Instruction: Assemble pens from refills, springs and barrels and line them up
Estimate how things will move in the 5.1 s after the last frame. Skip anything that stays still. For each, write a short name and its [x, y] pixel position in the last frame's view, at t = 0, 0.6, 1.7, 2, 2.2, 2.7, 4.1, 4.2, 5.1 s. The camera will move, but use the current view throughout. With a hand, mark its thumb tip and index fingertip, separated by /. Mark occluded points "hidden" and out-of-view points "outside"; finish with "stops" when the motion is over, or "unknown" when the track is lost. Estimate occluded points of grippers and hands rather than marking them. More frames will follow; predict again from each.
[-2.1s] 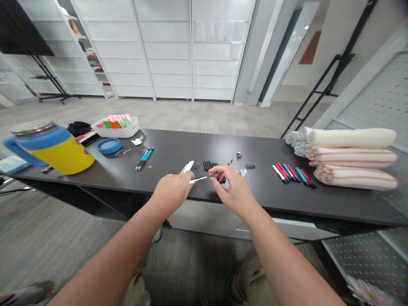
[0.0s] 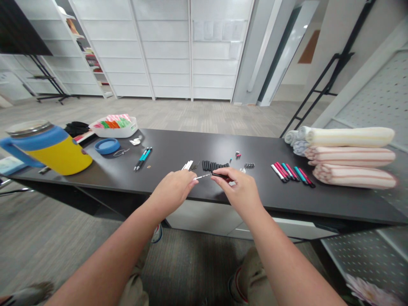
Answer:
white pen barrel: [195, 179] [200, 185] [200, 187] [200, 185] [200, 186] [199, 185] [199, 187] [200, 187] [192, 178]
black pen grip section: [220, 176] [207, 185] [208, 188] [209, 186] [208, 187] [208, 187] [204, 188] [204, 188] [201, 175]
left hand: [196, 181]/[193, 184] [200, 189]/[198, 190] [199, 190]/[197, 190] [198, 188]/[196, 189] [199, 189]/[196, 190] [198, 189]/[196, 189] [200, 189]/[199, 187] [200, 189]/[199, 186] [194, 181]/[195, 177]
right hand: [214, 177]/[213, 175] [205, 189]/[202, 186] [206, 191]/[205, 188] [204, 194]/[205, 185] [207, 189]/[207, 189] [206, 191]/[207, 187] [205, 190]/[206, 190] [205, 189]/[205, 190] [222, 184]/[224, 174]

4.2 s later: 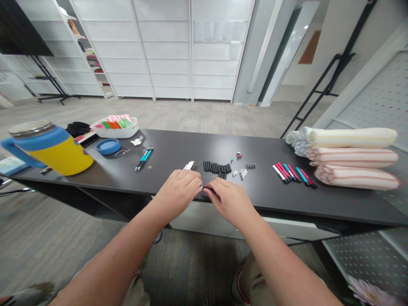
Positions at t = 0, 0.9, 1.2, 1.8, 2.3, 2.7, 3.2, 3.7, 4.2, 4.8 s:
white pen barrel: [201, 188] [194, 179] [194, 178] [194, 179] [203, 185] [203, 185] [203, 185] [203, 186] [205, 187] [199, 183]
black pen grip section: [205, 189] [202, 175] [202, 175] [203, 175] [211, 180] [212, 180] [212, 180] [212, 182] [212, 183] [209, 180]
left hand: [201, 190]/[200, 187] [195, 181]/[196, 178] [195, 182]/[196, 179] [196, 183]/[197, 179] [205, 190]/[205, 185] [206, 190]/[206, 185] [205, 190]/[206, 186] [205, 190]/[205, 186] [206, 192]/[206, 187] [200, 187]/[202, 184]
right hand: [206, 190]/[206, 191] [223, 184]/[225, 175] [224, 184]/[227, 179] [227, 182]/[228, 180] [227, 175]/[230, 172] [226, 175]/[228, 174] [226, 175]/[228, 174] [225, 175]/[226, 175] [220, 178]/[222, 179] [229, 177]/[230, 173]

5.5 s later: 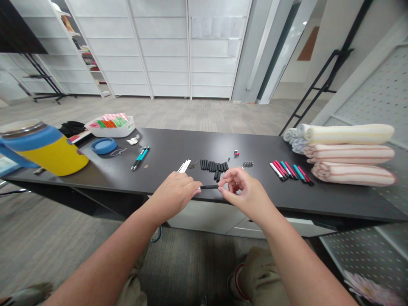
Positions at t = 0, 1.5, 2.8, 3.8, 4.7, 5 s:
black pen grip section: [209, 187] [208, 191] [209, 189] [209, 191] [219, 190] [221, 191]
right hand: [221, 190]/[224, 181] [218, 196]/[219, 188] [218, 191]/[224, 185] [216, 195]/[221, 186] [217, 195]/[221, 188] [218, 197]/[220, 190]

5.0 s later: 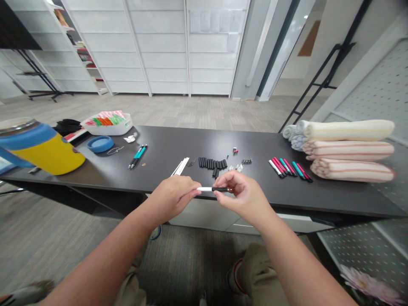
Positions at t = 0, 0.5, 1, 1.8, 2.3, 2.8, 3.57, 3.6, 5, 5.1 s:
black pen grip section: [219, 189] [220, 189] [224, 194] [215, 186] [215, 185] [215, 186] [215, 185] stops
metal pen tip cone: hidden hidden hidden hidden [251, 161] [252, 162] [250, 167] [251, 167] [220, 182] [220, 182]
left hand: [198, 191]/[201, 192] [199, 193]/[202, 193] [204, 197]/[204, 196] [198, 191]/[201, 187] [196, 190]/[199, 187] [197, 192]/[199, 189] [197, 190]/[199, 188] [197, 190]/[199, 188] [195, 186]/[197, 184] [195, 187]/[197, 184]
right hand: [216, 195]/[218, 187] [215, 195]/[217, 186] [211, 199]/[212, 189] [220, 189]/[217, 188] [254, 163]/[250, 159] [256, 165]/[251, 162] [253, 167]/[254, 169] [253, 168]/[254, 169] [221, 182]/[220, 185] [221, 181]/[221, 187]

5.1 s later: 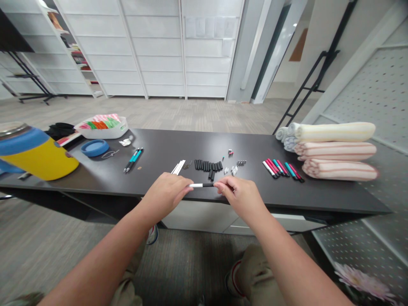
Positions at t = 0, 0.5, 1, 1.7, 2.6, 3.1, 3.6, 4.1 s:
white pen barrel: [196, 185] [193, 190] [193, 189] [192, 191] [189, 177] [183, 174] [180, 177] [173, 174]
black pen grip section: [208, 185] [205, 188] [202, 189] [200, 192] [202, 183] [195, 186] [188, 190] hidden
left hand: [191, 189]/[193, 187] [195, 195]/[194, 189] [194, 193]/[193, 191] [194, 193]/[194, 193] [191, 187]/[187, 170] [180, 166]/[184, 167] [176, 165]/[182, 166] [184, 170]/[179, 188]
right hand: [216, 183]/[217, 189] [214, 183]/[220, 196] [210, 185]/[217, 200] [207, 194]/[208, 199] [209, 188]/[208, 200] [200, 194]/[199, 205] [194, 197]/[188, 209] [235, 152]/[235, 154]

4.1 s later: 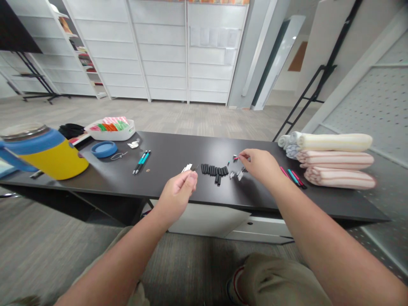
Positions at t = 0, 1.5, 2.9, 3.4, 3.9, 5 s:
white pen barrel: [186, 177] [199, 186] [208, 197] [207, 196] [207, 198] [207, 194]
small pen end cap: [235, 156] [228, 161] [216, 196] [215, 196] hidden hidden
left hand: [197, 173]/[191, 191] [205, 187]/[204, 187] [207, 200]/[202, 201] [205, 199]/[200, 200] [204, 201]/[201, 201] [203, 196]/[202, 196]
right hand: [241, 158]/[240, 160] [229, 160]/[230, 159] [216, 196]/[217, 203] [215, 199]/[216, 203] [215, 199]/[219, 208] [215, 196]/[218, 206]

